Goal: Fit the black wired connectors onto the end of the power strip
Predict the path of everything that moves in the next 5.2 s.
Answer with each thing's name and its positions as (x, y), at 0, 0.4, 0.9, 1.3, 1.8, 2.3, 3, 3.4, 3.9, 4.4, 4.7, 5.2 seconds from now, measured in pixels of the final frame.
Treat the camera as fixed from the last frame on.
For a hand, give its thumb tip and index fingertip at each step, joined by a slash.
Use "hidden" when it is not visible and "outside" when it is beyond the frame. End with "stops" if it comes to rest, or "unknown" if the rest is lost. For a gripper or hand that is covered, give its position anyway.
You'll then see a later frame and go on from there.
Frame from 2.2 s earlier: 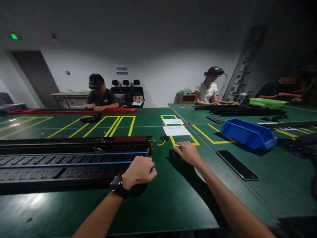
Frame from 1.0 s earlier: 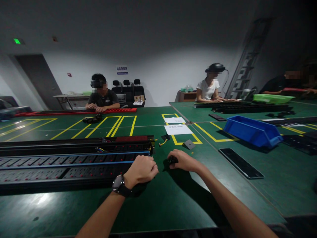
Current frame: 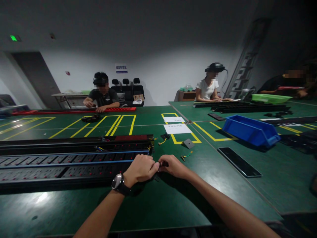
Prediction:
short yellow-green wire: (186, 156) (186, 156) (186, 156) (186, 156) (184, 156) (183, 158) (169, 157) (154, 155) (153, 157) (159, 147) (158, 145) (159, 149)
left hand: (158, 164)/(152, 170) (158, 164)/(152, 169) (157, 160)/(150, 167) (150, 155)/(145, 163) (150, 155)/(145, 164) (151, 155)/(145, 163) (150, 155)/(146, 162) (156, 157)/(157, 154) (156, 159)/(156, 159) (150, 150)/(152, 148) (147, 148)/(150, 148) (150, 152)/(151, 152)
right hand: (159, 170)/(159, 167) (159, 168)/(158, 167) (158, 169)/(160, 168) (159, 167)/(159, 166) (183, 150)/(181, 153) (184, 156)/(180, 158) (176, 155)/(173, 158) (162, 156)/(159, 156) (160, 158)/(157, 157) (169, 151)/(166, 144) (168, 150)/(165, 145) (166, 151)/(164, 149)

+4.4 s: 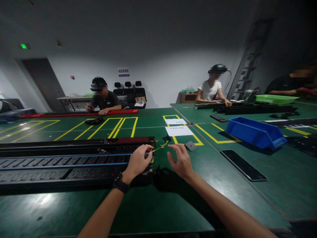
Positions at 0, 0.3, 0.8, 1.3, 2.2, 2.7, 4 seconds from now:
short yellow-green wire: (158, 149) (156, 148) (158, 151) (153, 154) (152, 157) stops
left hand: (151, 152)/(154, 150) (148, 150)/(152, 150) (151, 154)/(153, 154) (151, 155)/(151, 156) (150, 157)/(152, 156) (149, 158)/(153, 158) (151, 158)/(155, 159)
right hand: (170, 153)/(167, 146) (169, 153)/(166, 147) (167, 154)/(165, 151) (166, 154)/(164, 155) (165, 156)/(164, 157) (166, 160)/(164, 157) (167, 161)/(166, 158)

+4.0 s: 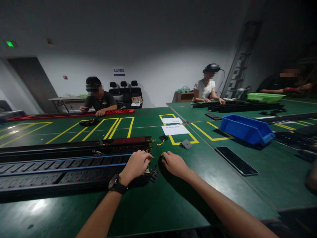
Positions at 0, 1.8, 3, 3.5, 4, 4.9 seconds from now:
dark gray square cover piece: (186, 144) (165, 153) (153, 159) (152, 160) (153, 160) (152, 163)
right hand: (164, 160)/(162, 157) (168, 154)/(165, 145) (156, 155)/(150, 155) (155, 156)/(150, 154) (155, 155)/(152, 156) (159, 147)/(158, 146)

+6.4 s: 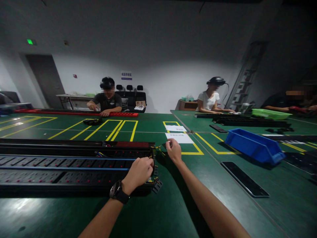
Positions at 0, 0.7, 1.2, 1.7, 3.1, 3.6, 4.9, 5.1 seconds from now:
black connector with yellow wire: (163, 149) (168, 144) (169, 142) (161, 147) (159, 148) stops
right hand: (168, 143)/(167, 141) (167, 147)/(169, 142) (169, 145)/(170, 148) (164, 147)/(164, 150) (158, 150)/(157, 147) (170, 142)/(167, 146) (167, 144)/(164, 147) (166, 144)/(164, 147)

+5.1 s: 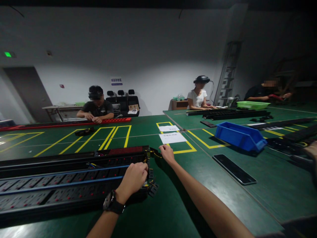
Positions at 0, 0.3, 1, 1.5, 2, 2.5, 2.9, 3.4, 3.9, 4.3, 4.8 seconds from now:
black ribbed connector block: (153, 189) (153, 189) (153, 189) (153, 189) (153, 185) (155, 185) (166, 166) (170, 160) (169, 163) stops
right hand: (161, 146)/(159, 150) (160, 146)/(159, 150) (164, 154)/(162, 158) (155, 177)/(156, 179) (153, 191)/(153, 178) (155, 191)/(157, 186) (168, 163)/(172, 166) (170, 157)/(173, 162) (158, 187)/(152, 186) (155, 186)/(149, 185) (156, 189)/(150, 189)

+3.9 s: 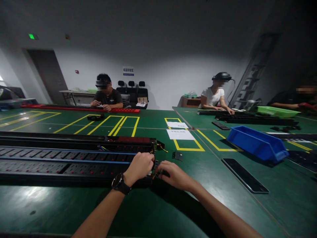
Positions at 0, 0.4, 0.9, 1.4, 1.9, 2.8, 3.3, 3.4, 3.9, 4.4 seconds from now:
dark gray square cover piece: (157, 165) (156, 164) (157, 165) (157, 164) (156, 165) (170, 159) (187, 152) stops
right hand: (161, 177)/(156, 175) (159, 176)/(153, 174) (160, 178)/(153, 178) (157, 172)/(153, 173) (170, 161)/(170, 159) (174, 155)/(171, 154) (190, 148)/(187, 148) (191, 148)/(188, 147) (185, 151)/(189, 150) (183, 152)/(187, 152)

